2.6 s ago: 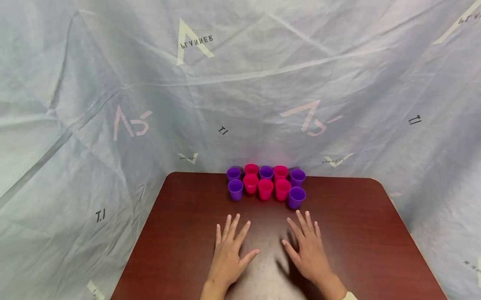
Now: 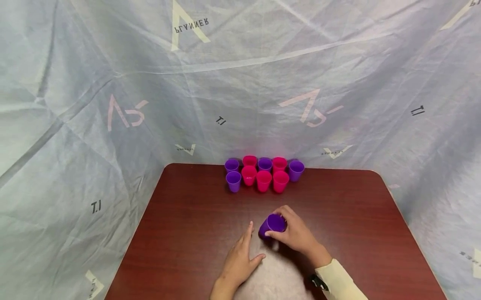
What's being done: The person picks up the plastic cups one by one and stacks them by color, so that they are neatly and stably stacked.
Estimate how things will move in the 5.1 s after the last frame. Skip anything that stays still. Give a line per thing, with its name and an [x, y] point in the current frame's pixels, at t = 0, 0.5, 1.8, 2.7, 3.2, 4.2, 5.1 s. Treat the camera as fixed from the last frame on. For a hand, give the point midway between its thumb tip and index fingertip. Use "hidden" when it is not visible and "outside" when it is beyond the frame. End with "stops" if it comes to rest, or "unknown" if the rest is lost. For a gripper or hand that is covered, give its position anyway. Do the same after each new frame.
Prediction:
purple plastic cup: [273, 226] [265, 243] [257, 250] stops
pink plastic cup: [280, 182] [280, 182] [280, 182] [277, 185] [279, 189] stops
right hand: [270, 226] [261, 247] [275, 185] [276, 181] [280, 185] stops

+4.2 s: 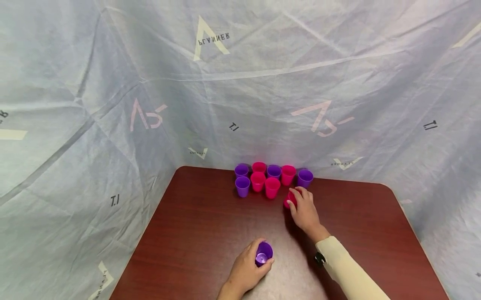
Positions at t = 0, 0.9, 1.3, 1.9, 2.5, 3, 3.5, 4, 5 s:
purple plastic cup: [304, 178] [304, 178] [304, 178] [304, 178] [303, 177] [303, 177] [305, 179] [306, 177] [291, 200]
right hand: [291, 195] [289, 193] [288, 193] [298, 182] [301, 177] [303, 175] [306, 178] [306, 178] [295, 200]

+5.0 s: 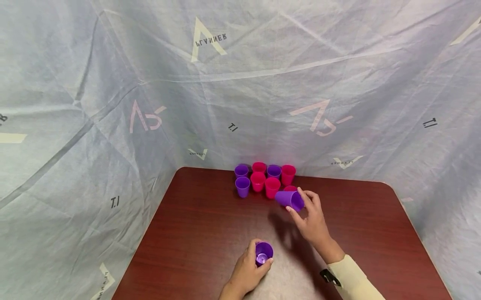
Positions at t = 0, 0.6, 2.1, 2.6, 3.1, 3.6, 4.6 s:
purple plastic cup: [290, 200] [275, 238] [263, 252] stops
right hand: [294, 200] [279, 227] [257, 254] [265, 233] [257, 210] [261, 192] [266, 174]

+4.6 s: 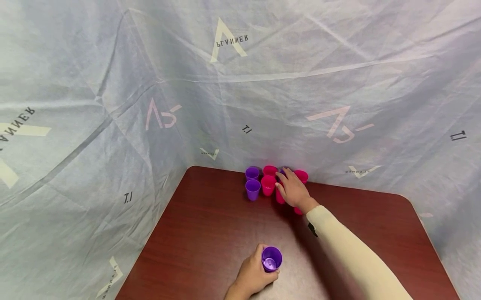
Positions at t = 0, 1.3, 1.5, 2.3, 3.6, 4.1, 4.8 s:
purple plastic cup: [284, 171] [281, 173] [281, 172] [287, 172] [281, 196] [279, 217] [280, 240]
right hand: [278, 178] [279, 171] [279, 170] [288, 166] [284, 182] [276, 200] [272, 225]

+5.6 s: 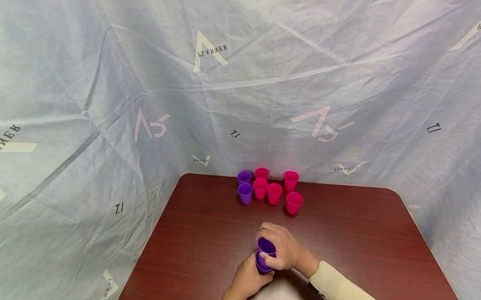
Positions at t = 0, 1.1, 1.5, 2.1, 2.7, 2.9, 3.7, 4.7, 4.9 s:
right hand: [260, 250] [257, 261] [257, 259] [261, 247] [264, 228] [259, 220] [241, 202] [241, 196] [241, 196]

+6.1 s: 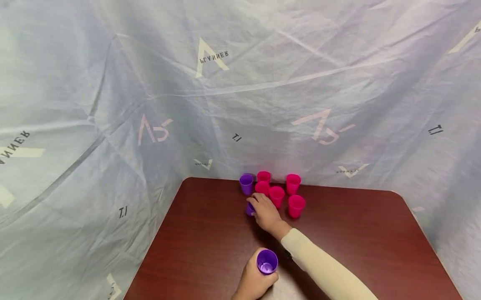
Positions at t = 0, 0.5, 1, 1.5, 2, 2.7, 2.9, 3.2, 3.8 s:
purple plastic cup: [251, 208] [261, 206] [268, 227] [269, 245] [268, 255] [265, 262] stops
right hand: [250, 207] [261, 201] [266, 213] [264, 229] [259, 254] [258, 265] [258, 267] [258, 266] [256, 256]

